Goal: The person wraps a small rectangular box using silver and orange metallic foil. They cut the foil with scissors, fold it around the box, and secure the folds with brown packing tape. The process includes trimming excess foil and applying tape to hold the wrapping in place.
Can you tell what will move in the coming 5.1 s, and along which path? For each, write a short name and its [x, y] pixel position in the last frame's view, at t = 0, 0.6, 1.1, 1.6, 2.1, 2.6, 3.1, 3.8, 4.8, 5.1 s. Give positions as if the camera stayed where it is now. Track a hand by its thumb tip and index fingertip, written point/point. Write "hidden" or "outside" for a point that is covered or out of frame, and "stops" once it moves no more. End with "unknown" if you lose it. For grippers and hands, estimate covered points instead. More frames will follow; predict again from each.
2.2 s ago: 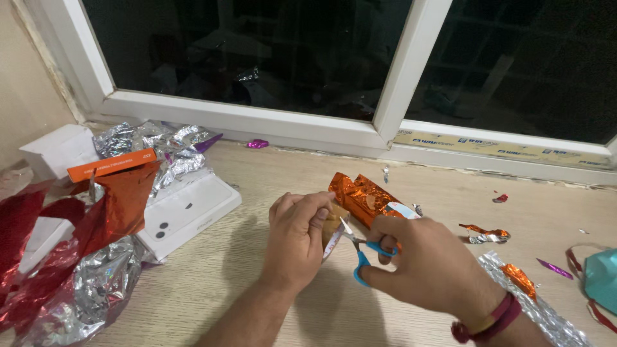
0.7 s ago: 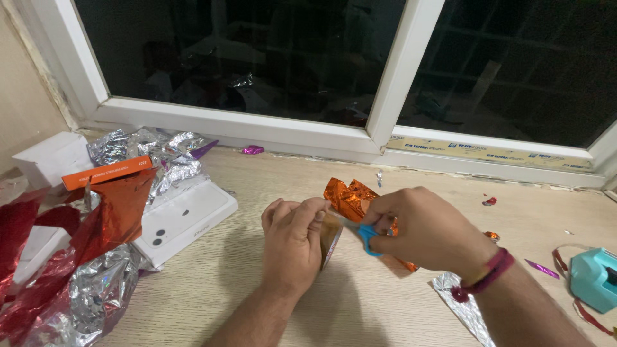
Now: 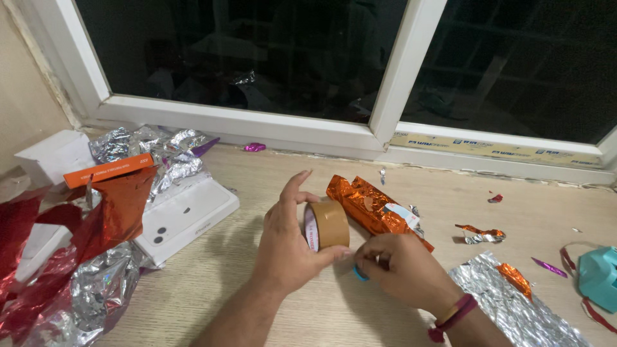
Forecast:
blue-handled scissors: [360, 272] [368, 299] stops
brown packing tape roll: [326, 226] [267, 195] [248, 167] stops
small box in orange foil: [377, 212] [362, 221] [346, 235] [339, 238] [341, 238] [345, 238] [347, 247] [344, 253] stops
left hand: [350, 256]/[305, 170] [299, 210]/[260, 142] [339, 245]/[316, 187] [332, 237]/[313, 191] [326, 237]/[314, 195] [332, 236]/[318, 196] [339, 243]/[341, 219] [348, 240]/[349, 225] [334, 248]/[332, 228] [332, 239]/[331, 238]
right hand: [364, 267]/[359, 262] [376, 247]/[394, 219] [374, 232]/[365, 231] [359, 256]/[351, 226] [351, 260]/[354, 210] [345, 273]/[350, 214] [358, 249]/[355, 215] [357, 234]/[351, 232] [356, 232]/[347, 237] [349, 231]/[345, 239]

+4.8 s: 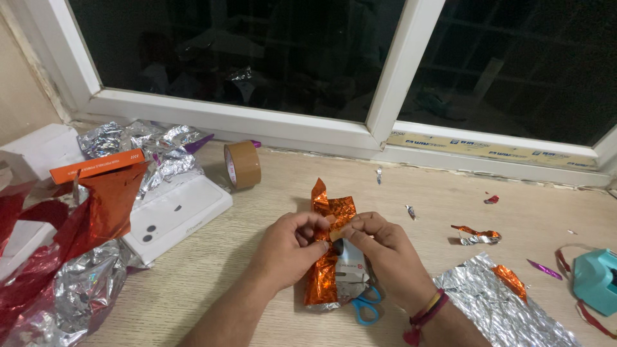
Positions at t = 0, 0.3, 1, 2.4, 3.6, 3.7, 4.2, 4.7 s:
small box in orange foil: [335, 256] [336, 256] [334, 257] [334, 255] [306, 229] [306, 229] [314, 228] [315, 222]
left hand: [329, 248]/[327, 228] [327, 239]/[326, 238] [322, 233]/[326, 236] [323, 234]/[323, 229] [284, 243]/[308, 228] [294, 236]/[316, 219] [302, 240]/[330, 217] [316, 236]/[314, 227]
right hand: [351, 233]/[342, 237] [344, 231]/[340, 239] [338, 238]/[337, 244] [340, 239]/[355, 226] [379, 232]/[370, 215] [380, 231]/[371, 198] [351, 253]/[341, 227] [359, 222]/[347, 216]

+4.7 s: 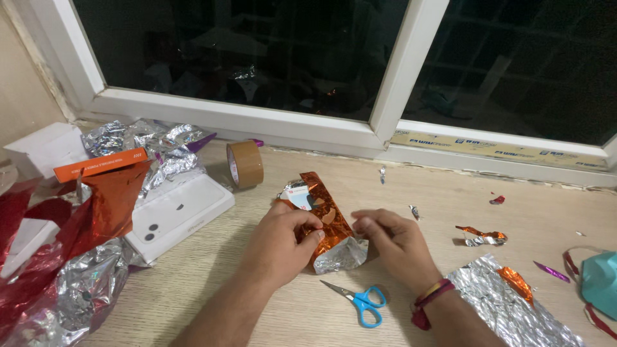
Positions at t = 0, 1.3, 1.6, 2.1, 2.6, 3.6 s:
left hand: [321, 236]/[318, 226] [317, 248]/[316, 232] [316, 247]/[316, 231] [315, 251]/[314, 234] [320, 250]/[317, 231] [310, 242]/[303, 240]
right hand: [364, 222]/[351, 216] [343, 265]/[338, 255] [347, 269]/[343, 260] [346, 249]/[360, 241] [347, 247]/[334, 224] [340, 247]/[336, 225]

